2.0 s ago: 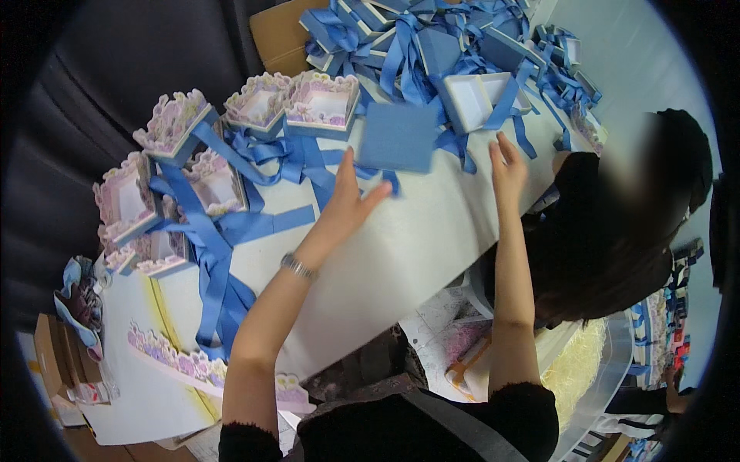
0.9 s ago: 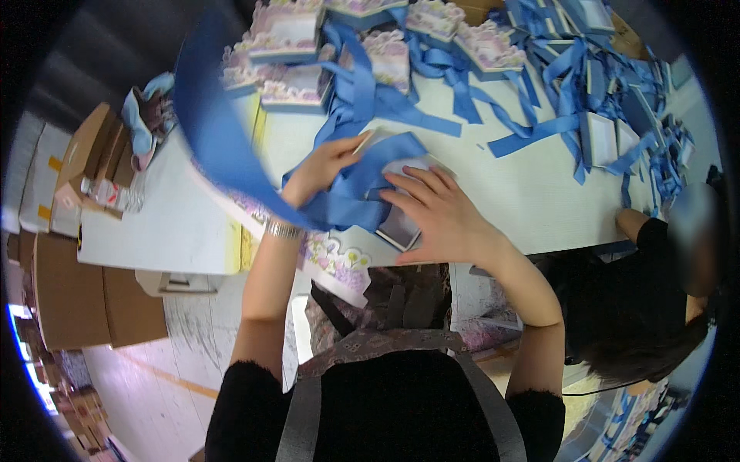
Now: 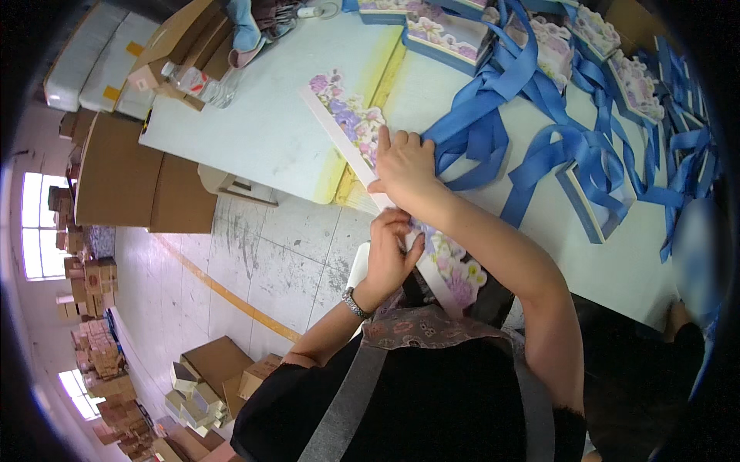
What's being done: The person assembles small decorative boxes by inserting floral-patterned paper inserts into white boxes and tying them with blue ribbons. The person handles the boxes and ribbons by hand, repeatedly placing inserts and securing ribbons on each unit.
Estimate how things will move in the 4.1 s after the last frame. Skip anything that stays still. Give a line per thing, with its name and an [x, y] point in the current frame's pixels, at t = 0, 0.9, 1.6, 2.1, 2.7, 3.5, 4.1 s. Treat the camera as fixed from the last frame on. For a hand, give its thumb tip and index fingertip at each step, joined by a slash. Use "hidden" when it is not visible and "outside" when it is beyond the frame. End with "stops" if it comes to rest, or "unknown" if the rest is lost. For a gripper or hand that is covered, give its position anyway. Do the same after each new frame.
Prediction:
floral paper insert strip: [393, 191] [542, 150] [527, 167] [549, 129] [529, 106] [598, 91] [692, 179]
left hand: [420, 238]/[406, 222] [519, 166]/[538, 97] [487, 73]/[467, 87] [524, 91]/[515, 13] [492, 11]/[471, 2] [570, 111]/[575, 36] [670, 137]/[700, 136]
right hand: [375, 181]/[393, 137] [533, 170]/[537, 157] [520, 183]/[534, 163] [551, 182]/[542, 166] [540, 163]/[531, 140] [598, 95]/[591, 62] [690, 139]/[677, 119]

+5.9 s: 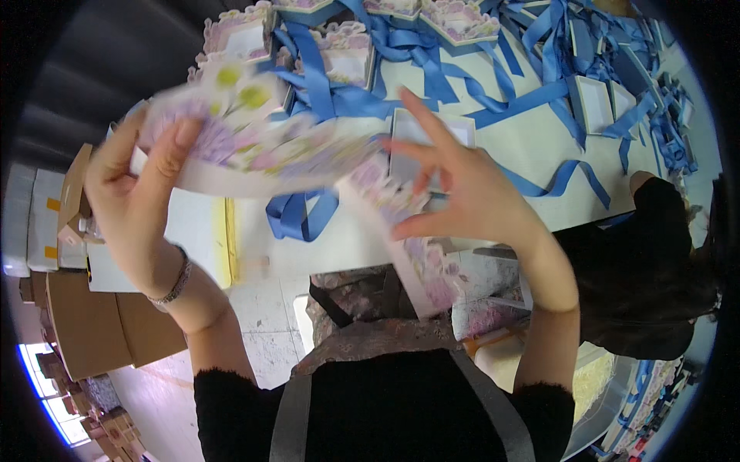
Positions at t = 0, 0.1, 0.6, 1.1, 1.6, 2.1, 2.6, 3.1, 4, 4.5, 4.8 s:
blue and white box with blue ribbon: [434, 144] [434, 144] [434, 144] [434, 144] [434, 144] [434, 144] [381, 196] [383, 195] [394, 209] [406, 224] [407, 216]
floral paper insert strip: [341, 162] [303, 152] [527, 82] [437, 174] [437, 169] [450, 151] [443, 181] [446, 169] [460, 203] [468, 212] [468, 205]
left hand: [191, 131]/[185, 117] [166, 65]/[159, 34] outside [413, 97]/[419, 69] [416, 119]/[422, 84] [414, 217]/[431, 204] [422, 244]/[425, 241] [424, 248]/[426, 242] [377, 174]/[378, 156] [380, 186]/[396, 169] [380, 184]/[385, 170]
right hand: [415, 194]/[407, 144] [370, 183]/[356, 118] [475, 90]/[438, 40] [562, 187]/[555, 172] [462, 113]/[474, 93] [448, 151]/[460, 164] [423, 141]/[449, 152] [458, 175]/[464, 177] [418, 142]/[391, 136] [439, 155]/[422, 153] [417, 155]/[410, 130]

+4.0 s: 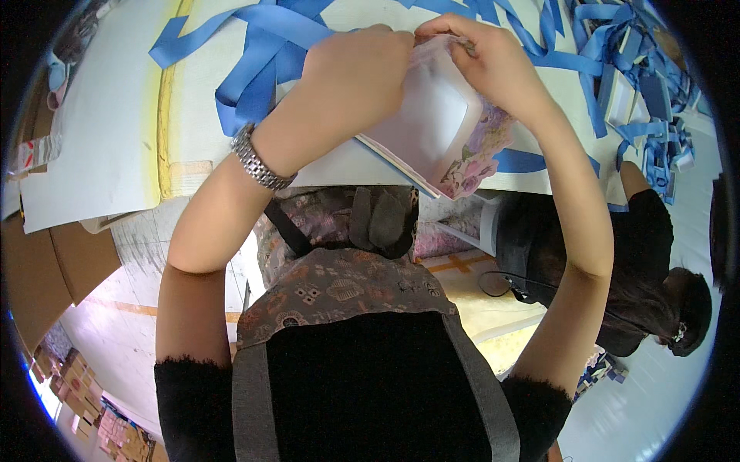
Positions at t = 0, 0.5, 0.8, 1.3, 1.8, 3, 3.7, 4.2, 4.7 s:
blue and white box with blue ribbon: [419, 121] [425, 144] [424, 133] [430, 121] [455, 104] [486, 43] [555, 48] hidden hidden
floral paper insert strip: [476, 133] [484, 146] [484, 138] [480, 165] [467, 132] [503, 47] [559, 49] hidden hidden
left hand: [388, 69]/[394, 47] [389, 85]/[412, 69] [388, 83]/[395, 66] [418, 70]/[417, 41] [395, 117]/[393, 47] outside unknown
right hand: [453, 48]/[423, 28] [473, 71]/[451, 62] [445, 61]/[444, 31] [437, 54]/[446, 45] [401, 98]/[389, 75] [523, 76]/[518, 77] [533, 164]/[544, 164] [277, 376]/[272, 372] [290, 393]/[280, 379]

